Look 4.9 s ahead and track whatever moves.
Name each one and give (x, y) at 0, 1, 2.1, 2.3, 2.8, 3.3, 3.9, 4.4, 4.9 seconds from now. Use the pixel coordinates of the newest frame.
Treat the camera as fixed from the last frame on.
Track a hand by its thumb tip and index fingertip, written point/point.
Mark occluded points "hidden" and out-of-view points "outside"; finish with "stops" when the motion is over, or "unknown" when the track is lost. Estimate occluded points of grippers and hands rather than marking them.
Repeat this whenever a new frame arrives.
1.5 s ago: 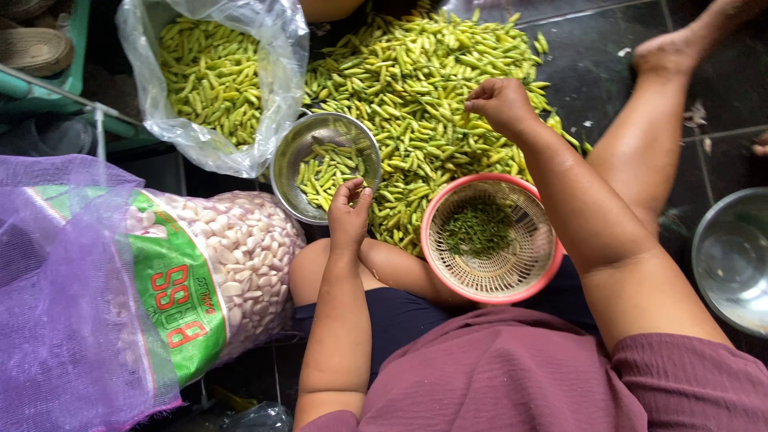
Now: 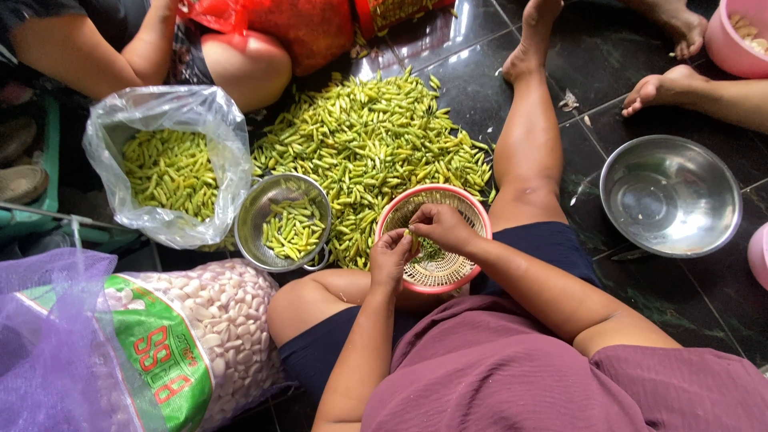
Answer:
small green chili pepper: hidden hidden hidden hidden (388, 165) (397, 236) (424, 237) (410, 227) (318, 227)
left hand: (409, 236)/(406, 231) (422, 245)/(416, 231) (358, 220)/(346, 210) (366, 224)/(358, 214) (373, 217)/(369, 206) (390, 227)/(393, 220) (423, 239)/(420, 219) (404, 228)/(400, 216) (325, 221)/(315, 210)
right hand: (412, 231)/(409, 224) (419, 231)/(422, 232) (390, 186)/(381, 181) (382, 185)/(373, 178) (385, 167)/(389, 163) (397, 234)/(394, 233) (426, 219)/(428, 224) (412, 247)/(415, 247) (424, 227)/(424, 222)

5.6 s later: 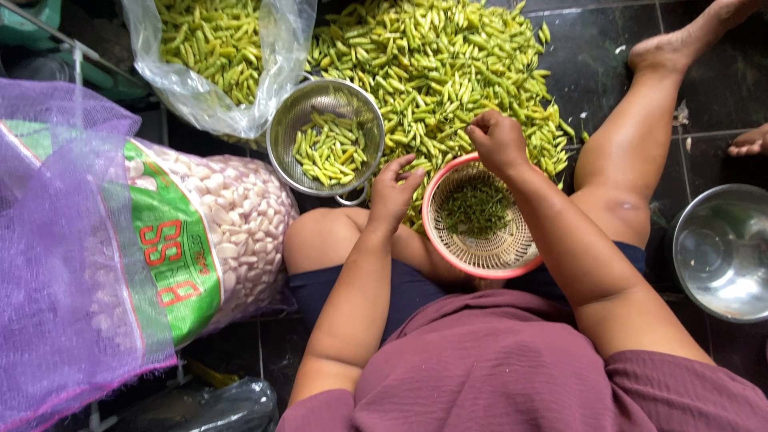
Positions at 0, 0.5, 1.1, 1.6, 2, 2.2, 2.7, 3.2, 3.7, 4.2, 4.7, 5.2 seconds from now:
small green chili pepper: hidden (451, 168) (445, 185) (450, 199) (449, 192) (449, 192) (452, 197) (456, 206) hidden hidden hidden hidden
small green chili pepper: hidden hidden hidden hidden hidden hidden hidden hidden hidden hidden (442, 183) (445, 212)
left hand: (425, 171)/(414, 155) (440, 179)/(442, 170) (441, 187)/(440, 176) (456, 205)/(459, 188) (454, 202)/(456, 187) (453, 196)/(455, 183) (464, 194)/(461, 189) (450, 193)/(452, 188) (385, 159)/(359, 138) (413, 176)/(403, 160) (439, 182)/(436, 165) (444, 201)/(439, 187)
right hand: (469, 132)/(471, 131) (458, 188)/(458, 182) (447, 207)/(446, 202) (464, 200)/(465, 194) (470, 192)/(473, 179) (464, 202)/(463, 188) (456, 214)/(461, 200) (466, 215)/(464, 215) (452, 144)/(458, 124) (449, 120)/(451, 117) (450, 183)/(448, 172) (450, 191)/(449, 188)

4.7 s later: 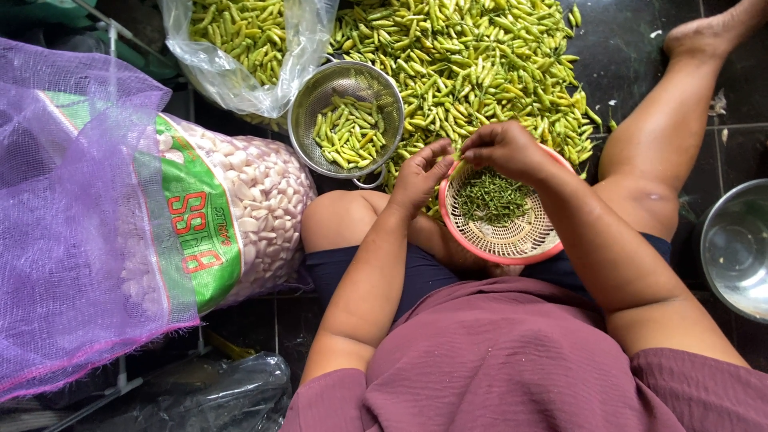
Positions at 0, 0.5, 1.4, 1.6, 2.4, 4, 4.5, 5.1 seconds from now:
small green chili pepper: (456, 160) (458, 189) (453, 187) (460, 192) (465, 179) hidden hidden hidden
left hand: (453, 158)/(450, 143) (458, 178)/(453, 166) (461, 179)/(452, 164) (466, 185)/(457, 170) (475, 185)/(471, 174) unknown
right hand: (464, 159)/(462, 149) (464, 168)/(463, 165) (465, 178)/(463, 174) (469, 175)/(468, 173) (482, 172)/(480, 168) (515, 101)/(517, 101) (505, 105)/(509, 98) (520, 140)/(519, 137)

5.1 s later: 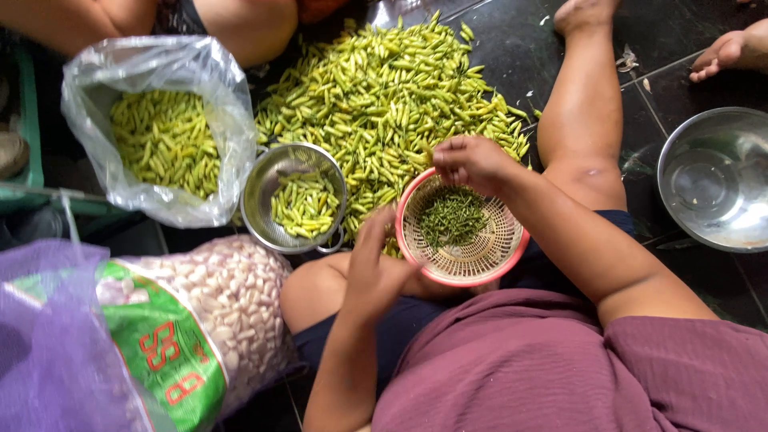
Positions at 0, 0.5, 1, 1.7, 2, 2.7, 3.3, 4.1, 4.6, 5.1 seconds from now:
yellowish chili pepper: (428, 156) (423, 217) (411, 209) hidden hidden hidden hidden hidden hidden hidden
small green chili pepper: hidden hidden hidden hidden hidden (390, 151) (386, 206) (432, 218) (416, 209) hidden
left hand: (430, 263)/(398, 206) (436, 222)/(430, 219) (421, 210)/(419, 212) (320, 193)/(286, 183) (349, 200)/(336, 189) (377, 198)/(357, 178) (396, 209)/(390, 199) (424, 212)/(420, 207) (428, 215)/(420, 207) (384, 203)/(381, 197)
right hand: (432, 156)/(432, 153) (440, 222)/(439, 217) (433, 227)/(434, 217) (438, 174)/(437, 174) (406, 112)/(384, 117) (388, 159)/(392, 154) (399, 206)/(397, 203) (423, 199)/(426, 198) (417, 194)/(421, 194) (431, 203)/(429, 201)

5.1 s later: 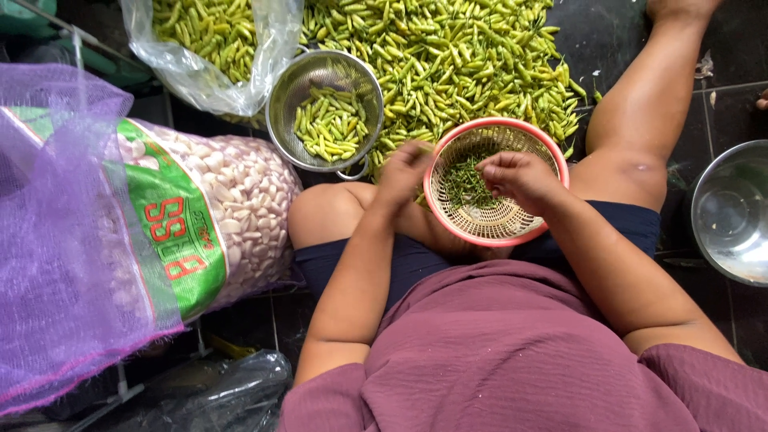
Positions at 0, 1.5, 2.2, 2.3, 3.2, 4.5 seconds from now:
small green chili pepper: hidden (440, 145) (440, 150) (442, 153) (454, 166) (410, 154)
left hand: (436, 156)/(434, 149) (405, 126)/(415, 118) (430, 145)/(434, 143) (431, 147)/(434, 143) (458, 172)/(456, 167) (411, 159)/(418, 143)
right hand: (483, 170)/(480, 168) (446, 148)/(446, 140) (449, 140)/(451, 138) (450, 140)/(452, 136) (462, 163)/(463, 156) (481, 181)/(479, 168)

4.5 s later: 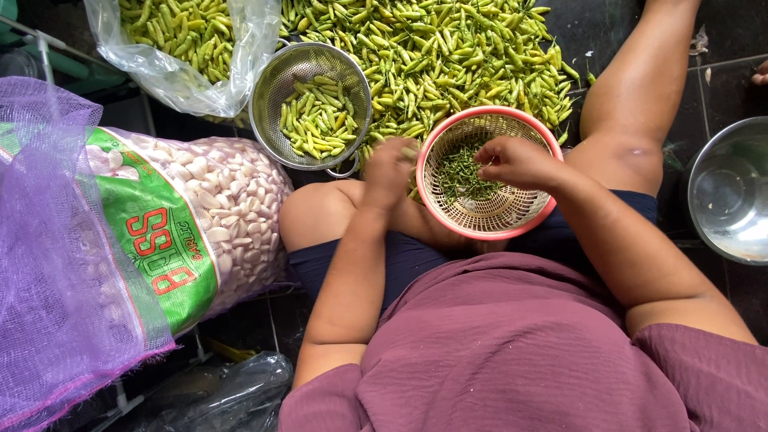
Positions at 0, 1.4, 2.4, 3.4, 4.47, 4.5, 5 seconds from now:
handful of green chili peppers: hidden hidden (440, 65) (414, 153) (416, 154) (416, 154) (412, 148)
left hand: (410, 159)/(417, 143) (353, 123)/(331, 105) (389, 142)/(387, 132) (394, 123)/(429, 128) (413, 141)/(417, 128) (411, 139)/(415, 126) (407, 134)/(409, 121)
right hand: (482, 179)/(480, 166) (449, 144)/(452, 136) (439, 73)/(439, 64) (440, 155)/(429, 145) (439, 164)/(445, 157) (434, 169)/(438, 162) (443, 157)/(447, 156)

